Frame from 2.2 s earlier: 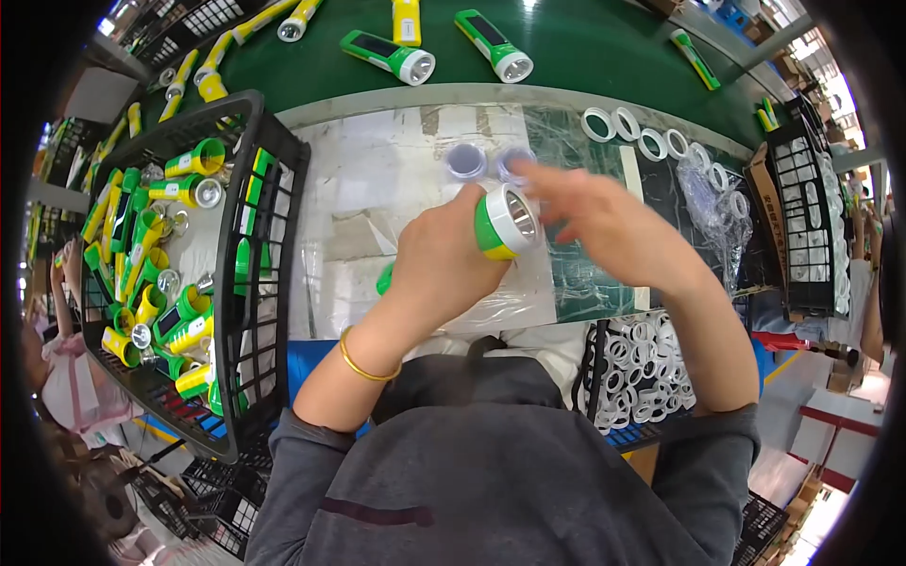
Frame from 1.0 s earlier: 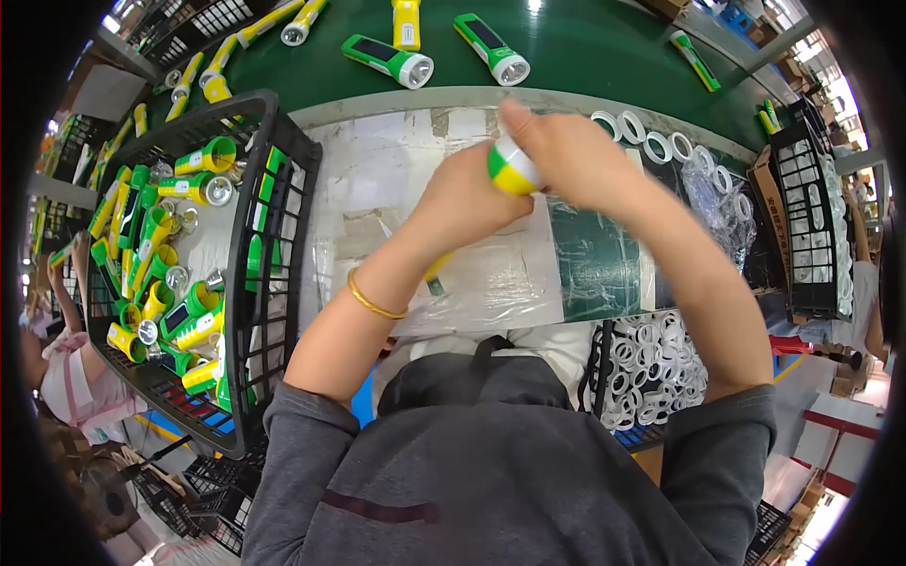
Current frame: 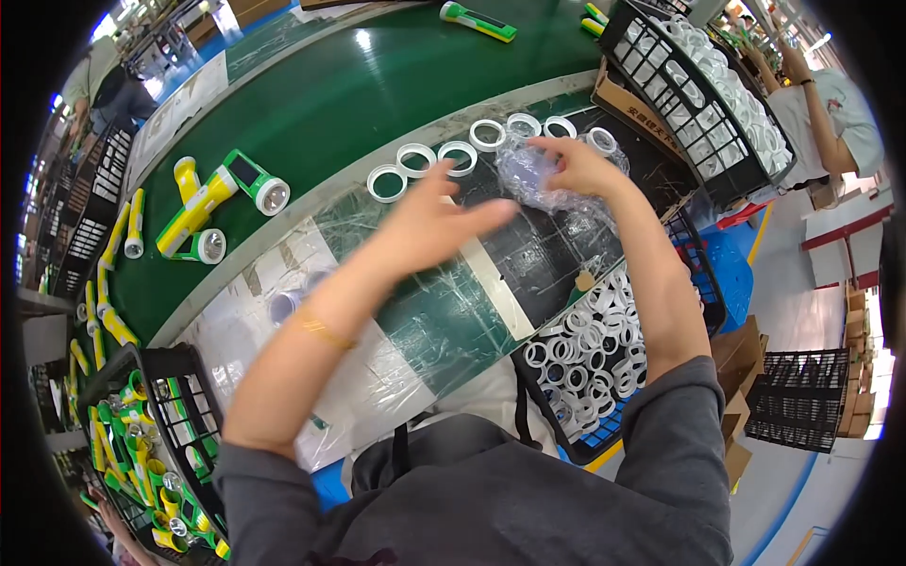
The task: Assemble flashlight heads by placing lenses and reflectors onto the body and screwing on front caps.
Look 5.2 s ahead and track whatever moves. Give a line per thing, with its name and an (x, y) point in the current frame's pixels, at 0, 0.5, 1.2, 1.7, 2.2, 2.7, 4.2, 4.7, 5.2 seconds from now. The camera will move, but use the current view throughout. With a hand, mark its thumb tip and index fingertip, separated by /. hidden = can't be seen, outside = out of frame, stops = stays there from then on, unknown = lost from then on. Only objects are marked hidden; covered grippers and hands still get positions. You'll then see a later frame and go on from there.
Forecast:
clear plastic bag: (555, 184) (556, 218) (448, 235) (225, 459) (294, 496) (297, 544) (429, 353) (454, 242) (349, 524)
stack of clear lenses: (527, 167) (517, 193) (510, 206) (412, 272) (326, 341) stops
green and yellow solar flashlight: hidden hidden hidden hidden hidden hidden (680, 87) (704, 63) (704, 63)
left hand: (495, 209)/(443, 168) (484, 188)/(492, 171) (342, 154)/(347, 164) (108, 471)/(107, 446) (232, 469)/(238, 468) (213, 537)/(230, 535) (728, 97)/(719, 100) (676, 251)/(701, 153) (323, 517)/(303, 499)
right hand: (547, 186)/(533, 149) (522, 222)/(505, 167) (528, 192)/(504, 177) (418, 261)/(411, 250) (338, 325)/(333, 295) (334, 281)/(318, 260) (410, 275)/(416, 261) (482, 230)/(462, 218) (383, 268)/(384, 255)

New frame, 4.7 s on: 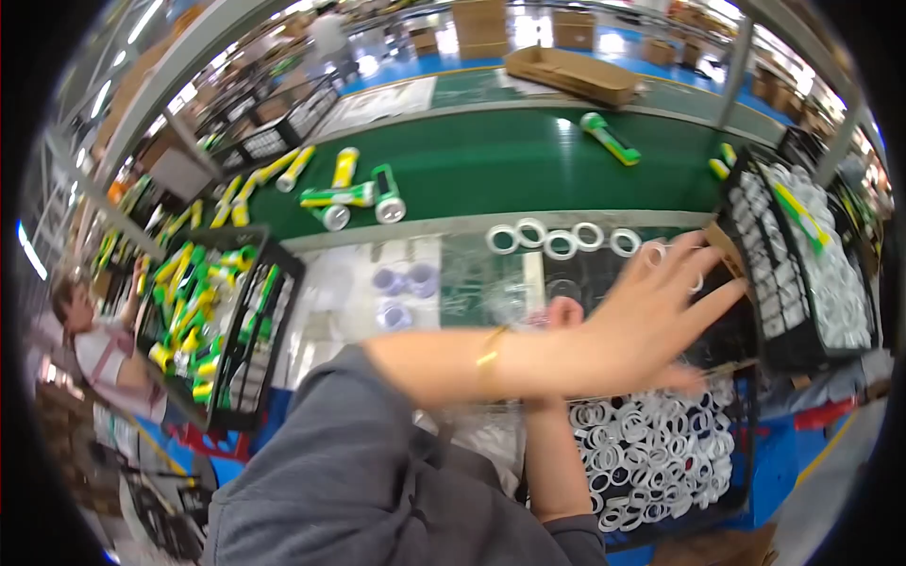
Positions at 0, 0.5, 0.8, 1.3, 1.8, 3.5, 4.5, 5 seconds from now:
clear plastic bag: (521, 304) (305, 454) (318, 430) hidden hidden hidden hidden hidden
bunch of white cap rings: hidden hidden hidden hidden (602, 418) (573, 294) stops
bunch of white cap rings: hidden hidden hidden hidden hidden (597, 460) (689, 354) (594, 275)
left hand: (681, 374)/(726, 280) (293, 433)/(291, 414) (302, 432)/(298, 416) (319, 458)/(318, 450) (586, 442)/(618, 397) (536, 466)/(576, 415) (655, 389)/(677, 328) (550, 296)/(545, 254)
right hand: (546, 305)/(541, 294) (461, 296)/(468, 289) (380, 394)/(378, 381) (666, 447)/(688, 442) (621, 396)/(632, 399) (621, 455)/(639, 464) (703, 355)/(707, 339) (586, 274)/(615, 262)

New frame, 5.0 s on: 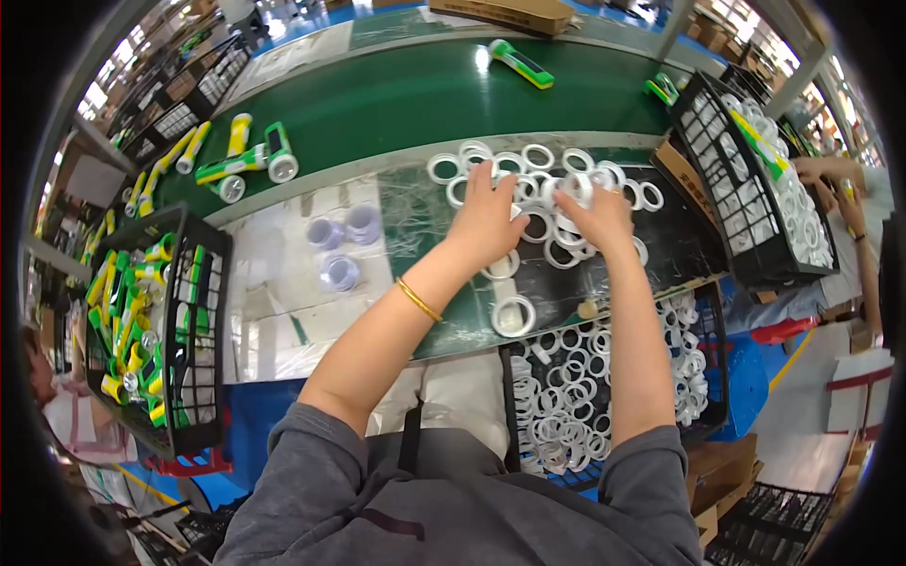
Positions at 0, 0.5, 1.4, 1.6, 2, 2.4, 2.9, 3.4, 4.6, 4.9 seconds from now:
bunch of yellow and green flashlight bodies: hidden hidden (132, 371) (132, 371) (132, 371) (146, 354) (156, 293) (158, 319) (247, 263) (251, 275)
yellow and green flashlight body: hidden hidden hidden hidden (137, 325) (138, 329) (131, 317) (137, 310) (253, 232) (162, 268)
left hand: (522, 223)/(514, 179) (453, 306)/(453, 281) (147, 339)/(132, 314) (148, 337)/(133, 307) (147, 338)/(140, 329) (148, 352)/(144, 336) (137, 318)/(146, 323) (142, 309)/(156, 307) (270, 224)/(227, 195) (176, 197)/(181, 171)
right hand: (556, 198)/(583, 186) (516, 303)/(517, 262) (302, 399)/(283, 373) (211, 445)/(177, 419) (189, 363)/(190, 341) (148, 371)/(180, 375) (153, 312)/(184, 285) (145, 304)/(179, 293) (276, 231)/(284, 220) (268, 240)/(275, 199)

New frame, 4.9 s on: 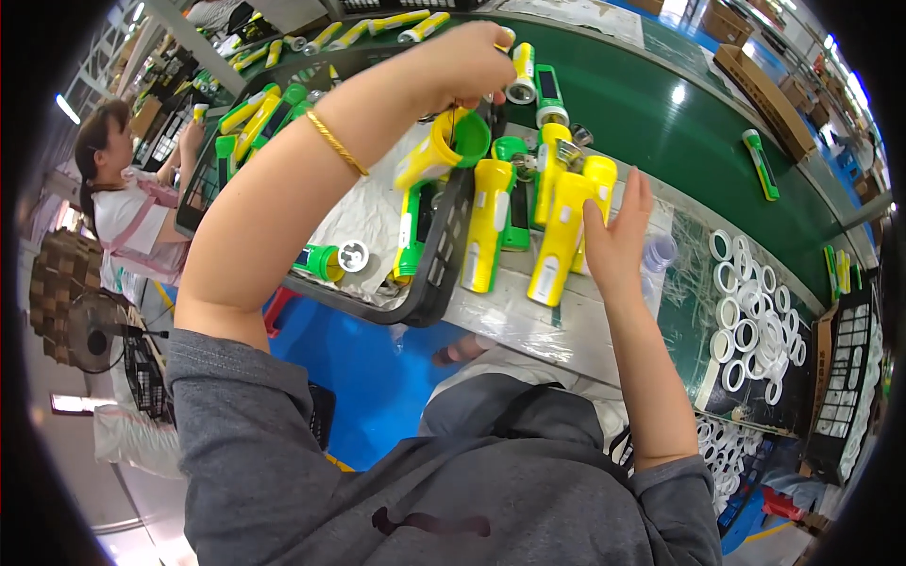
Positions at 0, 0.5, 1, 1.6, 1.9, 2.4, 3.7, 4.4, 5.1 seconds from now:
yellow and green flashlight body: (442, 149) (552, 131) (539, 226) stops
green and yellow flashlight body: (412, 233) (412, 233) (392, 190) (560, 168) (508, 212) stops
green and yellow flashlight body: (314, 260) (314, 260) (314, 260) (319, 266) (285, 196) (438, 232) (572, 330) (621, 380) (594, 368)
green and yellow flashlight body: (452, 134) (452, 134) (452, 134) (452, 134) (452, 134) (427, 52) (436, 197) stops
silver reflector cup: (353, 256) (353, 256) (353, 256) (353, 256) hidden hidden (627, 257) (656, 321) (619, 368)
left hand: (504, 84)/(502, 56) (381, 24)/outside (366, 197)/(369, 186) (302, 275)/(327, 250) (295, 206)/(299, 190) (464, 201)/(447, 142) (602, 356)/(601, 304) (627, 424)/(647, 347) (604, 413)/(631, 340)
right hand: (579, 206)/(608, 173) (559, 96)/(556, 94) (541, 147)/(549, 114) (562, 173)/(577, 140) (497, 131)/(486, 110) (418, 18)/(447, 16) (585, 331)/(585, 309) (655, 341)/(640, 325) (614, 400)/(614, 371)

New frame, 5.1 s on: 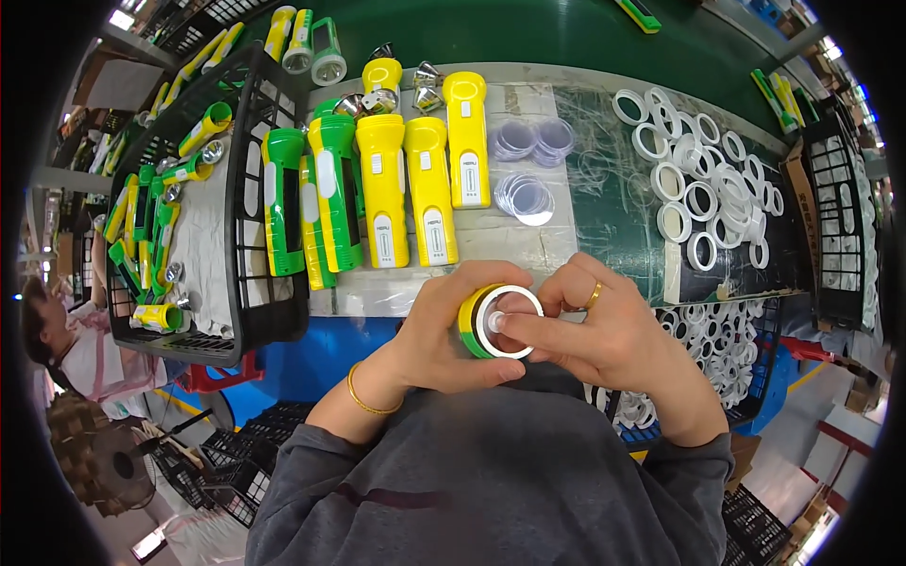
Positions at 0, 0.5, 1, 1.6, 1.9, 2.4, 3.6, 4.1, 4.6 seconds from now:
green and yellow flashlight body: (493, 323) (495, 331) (465, 322) (501, 306) (473, 321) (452, 318) (538, 298) (548, 274) (544, 237)
silver reflector cup: (510, 321) (508, 329) (472, 321) (515, 304) (481, 321) (457, 319) (555, 298) (580, 275) (581, 241)
white cap ring: hidden hidden hidden hidden hidden hidden (579, 298) (567, 274) (564, 235)
clear round lens: hidden hidden hidden (520, 300) (482, 319) (459, 316) (556, 297) (579, 275) (581, 241)
left hand: (518, 377)/(519, 277) (518, 372)/(529, 288) (491, 355)/(490, 280) (543, 337)/(521, 255) (513, 349)/(491, 272) (491, 354)/(468, 275) (571, 343)/(560, 252) (596, 305)/(574, 250) (602, 283)/(577, 235)
right hand: (531, 354)/(505, 327) (531, 373)/(505, 336) (602, 168)/(610, 143) (527, 297)/(523, 251) (529, 274)/(546, 209) (499, 221)/(497, 160) (600, 337)/(584, 225) (575, 322)/(555, 243) (521, 300)/(586, 214)

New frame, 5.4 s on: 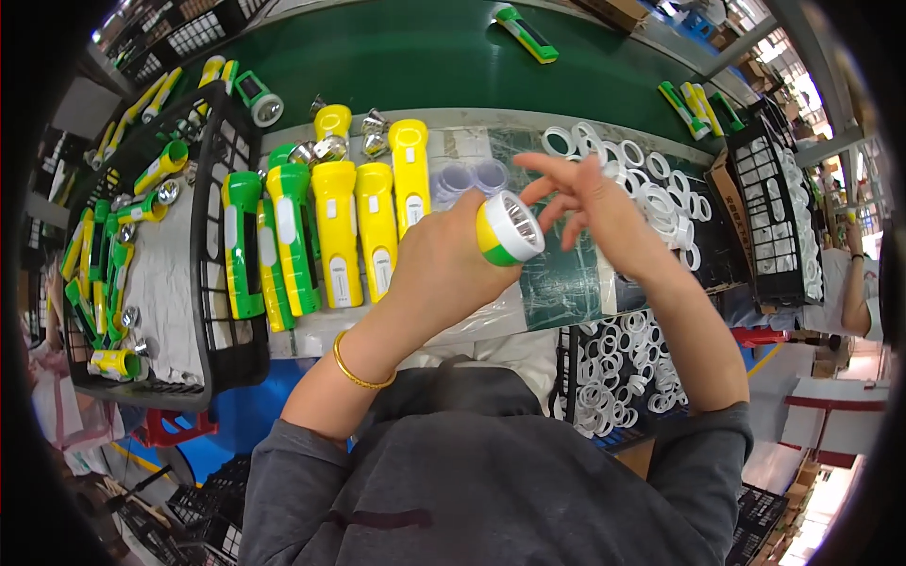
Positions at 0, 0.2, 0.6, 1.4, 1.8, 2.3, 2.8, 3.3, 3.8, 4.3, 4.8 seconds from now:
green and yellow flashlight body: (293, 238) (293, 238) (293, 238) (293, 238) (293, 238) (293, 238) (293, 238) (284, 242) (428, 238) (499, 349) (507, 332)
green and yellow flashlight body: (498, 233) (506, 228) (489, 369) (475, 242) (499, 265) (493, 247) (414, 270) (493, 58) (483, 67) stops
white cap ring: (515, 224) (510, 218) (519, 374) (476, 239) (502, 253) (511, 236) (435, 189) (486, 36) (487, 30) hidden hidden
silver reflector cup: hidden hidden hidden hidden hidden hidden hidden hidden (498, 205) (516, 342) (515, 331)
left hand: (516, 255)/(498, 216) (505, 255)/(504, 214) (460, 359)/(497, 295) (487, 276)/(470, 243) (512, 285)/(498, 238) (523, 276)/(499, 240) (456, 244)/(486, 234) (369, 208)/(338, 156) (418, 268)/(423, 170) (526, 420)/(535, 304) (524, 396)/(530, 296)
right hand: (579, 164)/(519, 163) (483, 243)/(500, 191) (464, 381)/(469, 310) (442, 259)/(474, 232) (469, 307)/(490, 202) (499, 249)/(500, 198) (507, 183)/(468, 187) (490, 68)/(500, 73) (484, 225)/(485, 131) (526, 419)/(474, 288) (522, 376)/(525, 337)

